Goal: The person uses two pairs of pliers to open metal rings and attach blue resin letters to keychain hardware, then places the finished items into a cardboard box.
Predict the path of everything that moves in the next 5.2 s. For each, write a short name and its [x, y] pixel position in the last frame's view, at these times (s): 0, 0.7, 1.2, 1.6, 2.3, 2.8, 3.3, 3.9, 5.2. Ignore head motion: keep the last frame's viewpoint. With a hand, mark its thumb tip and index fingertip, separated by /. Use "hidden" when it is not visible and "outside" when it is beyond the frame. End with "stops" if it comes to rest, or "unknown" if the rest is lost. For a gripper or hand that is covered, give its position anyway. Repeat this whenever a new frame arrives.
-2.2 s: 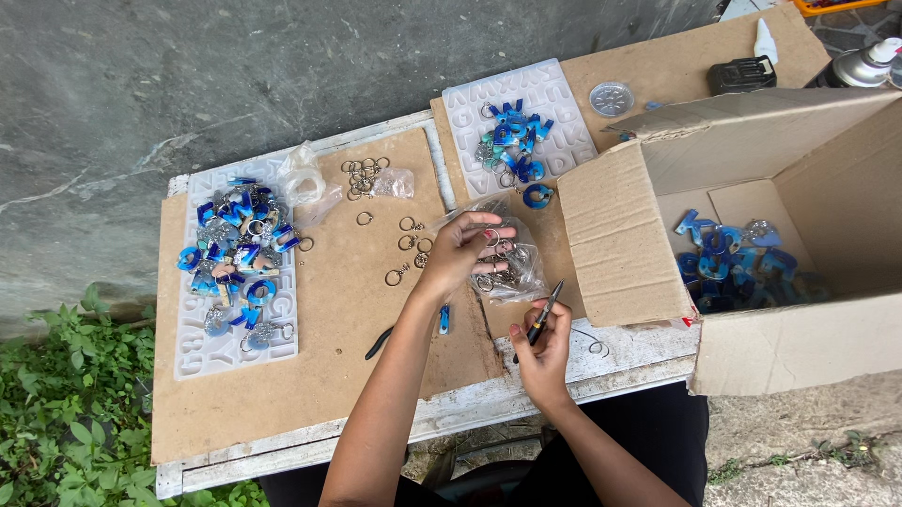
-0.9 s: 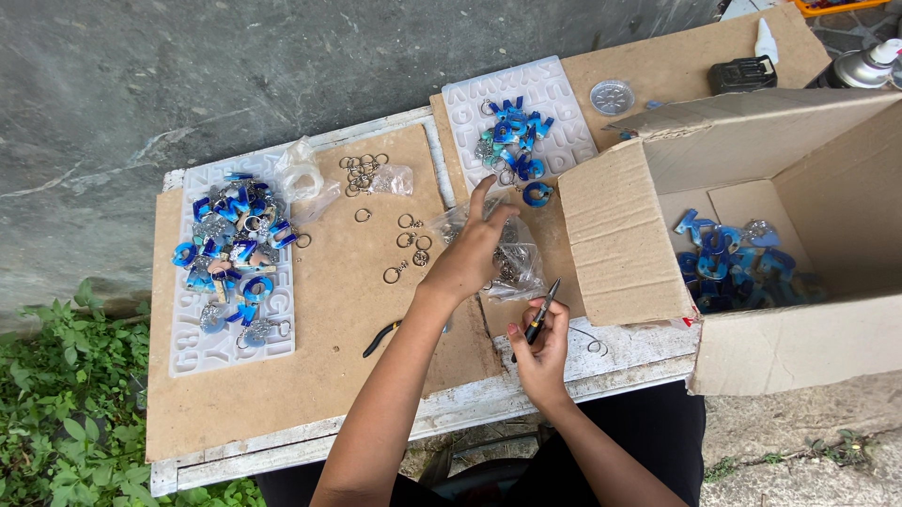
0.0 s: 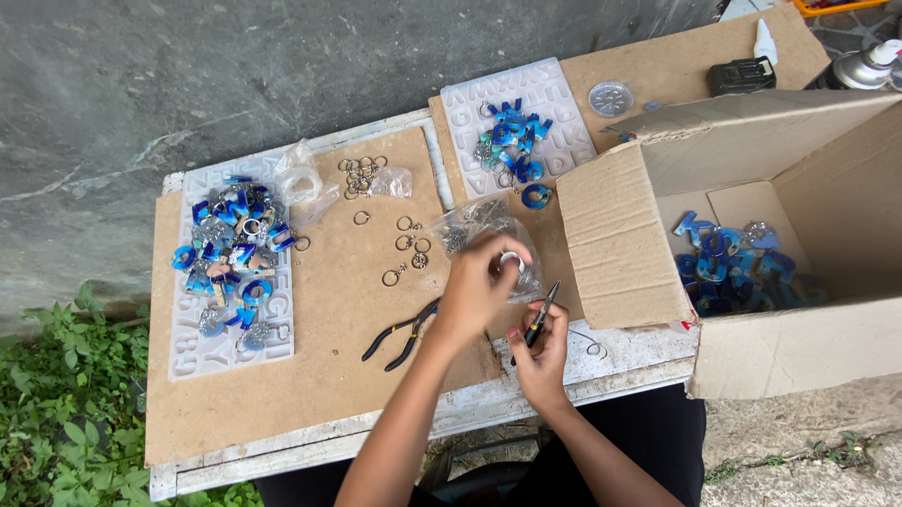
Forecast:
black needle-nose pliers with yellow trim: [540, 315] [528, 314] [480, 330] [438, 313] [446, 328] [443, 320] [447, 328] stops
metal key ring with short chain: [510, 262] hidden hidden hidden [410, 309] [405, 300] [408, 312] [412, 312] [415, 319]
right hand: [513, 326]/[533, 307] [499, 322]/[520, 303] [468, 342]/[469, 307] [434, 327]/[432, 298] [447, 347]/[446, 317] [442, 332]/[444, 305] [447, 343]/[445, 321] [452, 335]/[450, 320] [453, 338]/[451, 325]

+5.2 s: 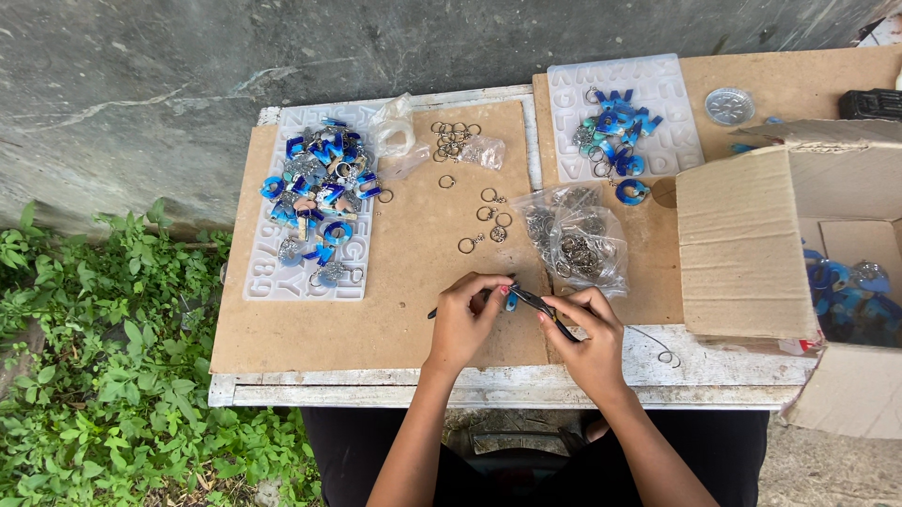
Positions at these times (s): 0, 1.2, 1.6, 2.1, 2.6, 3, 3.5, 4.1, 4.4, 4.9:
black needle-nose pliers with yellow trim: [544, 307] [543, 304] [544, 306] [547, 308] [559, 299] [559, 299] [560, 298] [567, 301] [575, 294] [590, 287]
black needle-nose pliers with yellow trim: hidden hidden hidden hidden [481, 294] [473, 298] [479, 279] [477, 293] [520, 310] [502, 284]
metal key ring with short chain: [507, 287] [505, 285] [505, 287] [506, 288] [528, 283] [526, 284] [526, 284] [526, 305] [526, 305] [525, 296]
left hand: [502, 289]/[510, 284] [506, 292]/[499, 279] [507, 295]/[503, 283] [507, 297]/[503, 283] [481, 316]/[466, 296] [467, 302]/[467, 312] [479, 296]/[472, 303] [481, 315]/[465, 317] [519, 324]/[514, 323] [524, 297]/[505, 309]
right hand: [542, 314]/[544, 300] [544, 316]/[548, 299] [545, 315]/[548, 298] [546, 315]/[548, 299] [560, 306]/[563, 290] [560, 306]/[564, 290] [562, 306]/[567, 289] [565, 307]/[569, 292] [575, 299]/[579, 283] [587, 295]/[593, 278]

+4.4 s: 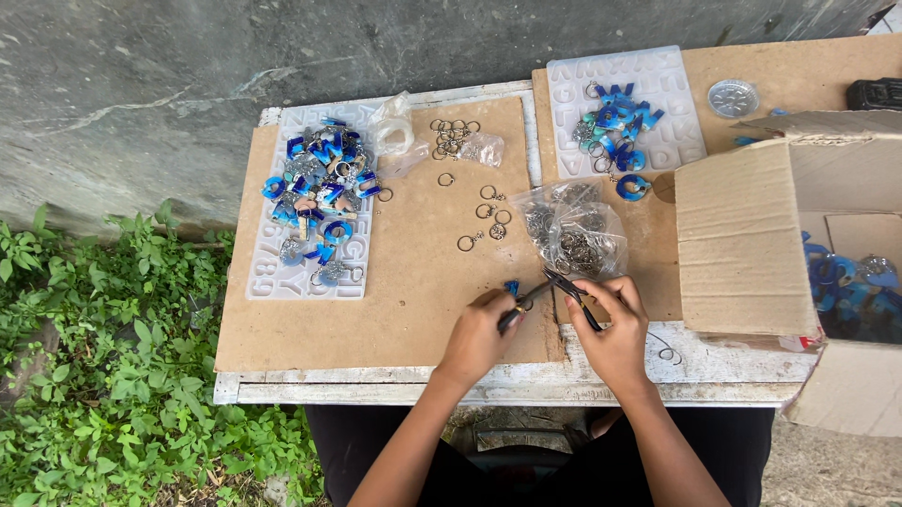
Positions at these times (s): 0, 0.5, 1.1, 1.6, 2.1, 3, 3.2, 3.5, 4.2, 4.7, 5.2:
black needle-nose pliers with yellow trim: [572, 292] [587, 284] [556, 309] [556, 310] [555, 315] [565, 301] [559, 302] [569, 301] [557, 318] [543, 324] [536, 315]
black needle-nose pliers with yellow trim: [517, 308] [497, 283] [481, 287] [482, 292] [483, 302] [505, 308] [508, 312] [493, 295] [498, 297] [507, 305] [474, 287]
metal key ring with short chain: [524, 304] [522, 293] [524, 299] [529, 300] [534, 303] [536, 330] [533, 336] [530, 323] [532, 328] [521, 323] [495, 304]
left hand: [517, 322]/[512, 321] [521, 295]/[502, 307] [513, 300]/[487, 314] [521, 302]/[498, 319] [524, 309]/[504, 333] [535, 328]/[528, 332] [535, 327]/[525, 337] [526, 316]/[510, 322] [530, 324]/[512, 327] [522, 328]/[504, 331] [495, 311]/[476, 312]
right hand: [572, 296]/[577, 280] [585, 292]/[590, 275] [524, 325]/[543, 317] [534, 320]/[545, 318] [542, 324]/[548, 320] [541, 326]/[552, 315] [538, 329]/[547, 317] [540, 313]/[551, 308] [537, 321]/[543, 315] [539, 325]/[539, 315] [533, 326]/[535, 302]

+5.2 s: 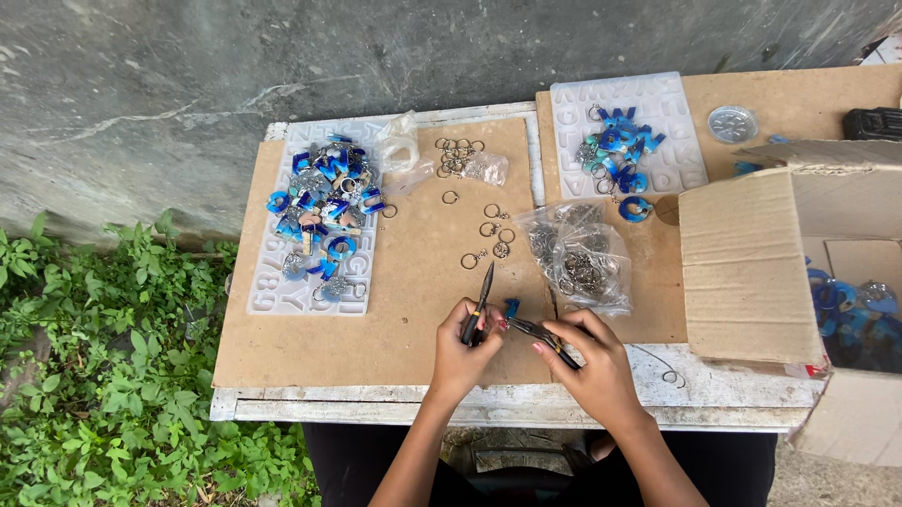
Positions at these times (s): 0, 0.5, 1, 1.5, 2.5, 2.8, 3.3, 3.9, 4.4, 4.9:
black needle-nose pliers with yellow trim: [479, 306] [479, 309] [481, 312] [474, 321] [478, 335] stops
metal key ring with short chain: [500, 323] [498, 328] [504, 327] [518, 318] [521, 327] stops
left hand: [500, 330]/[481, 330] [491, 333]/[474, 335] [504, 328]/[483, 333] [477, 323]/[466, 339] [474, 334]/[466, 350] [471, 335]/[463, 352] stops
right hand: [539, 346]/[541, 322] [538, 344]/[540, 326] [543, 343]/[545, 332] [555, 334]/[559, 326] [554, 336]/[555, 326] stops

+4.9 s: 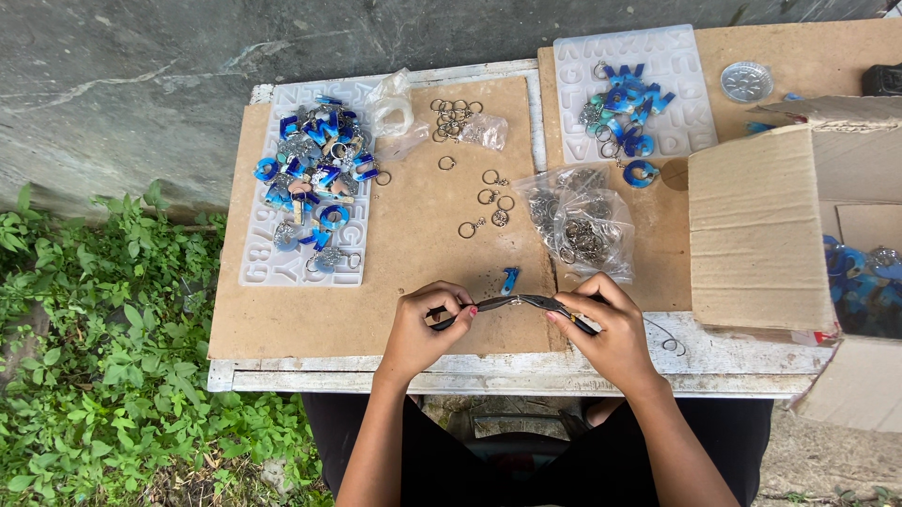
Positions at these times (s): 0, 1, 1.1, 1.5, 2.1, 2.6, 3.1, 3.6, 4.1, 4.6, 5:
metal key ring with short chain: [516, 301] [515, 307] [515, 307] [516, 304] [514, 308] [515, 307] [518, 307] [519, 304] [521, 307] [524, 314] [527, 319]
left hand: [474, 309]/[456, 325] [470, 319]/[453, 328] [471, 319]/[453, 327] [475, 310]/[468, 315] [473, 315]/[471, 318] [475, 315]/[471, 318] [479, 316]/[482, 324] [481, 317]/[485, 325] [475, 314]/[480, 313] [477, 320]/[482, 318] [478, 322]/[485, 320]

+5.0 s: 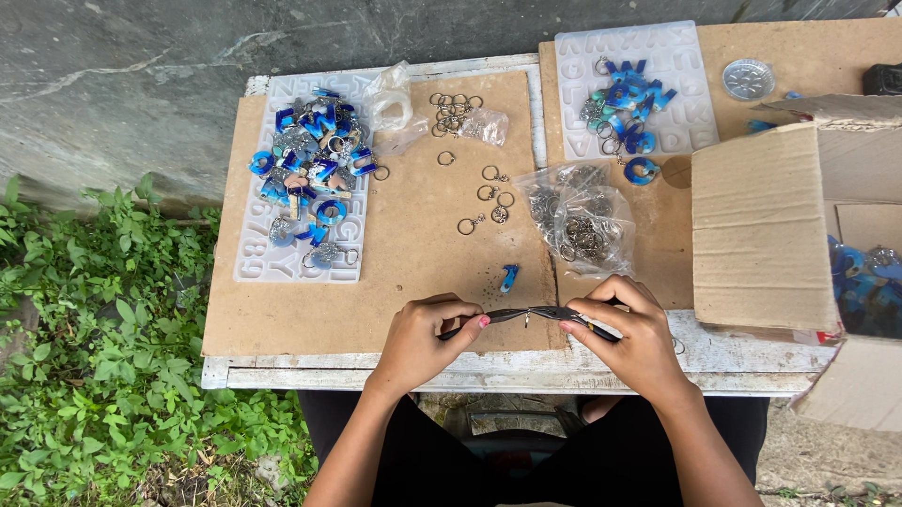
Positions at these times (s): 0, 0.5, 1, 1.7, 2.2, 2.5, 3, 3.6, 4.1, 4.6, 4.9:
left hand: [478, 321]/[485, 318] [482, 320]/[492, 320] [476, 319]/[483, 316] [479, 306]/[486, 301] [479, 309]/[488, 308] [480, 312]/[489, 311] [486, 321]/[489, 310] [490, 316]/[480, 316] [489, 317]/[484, 336] [491, 317]/[485, 346] [491, 318]/[487, 349]

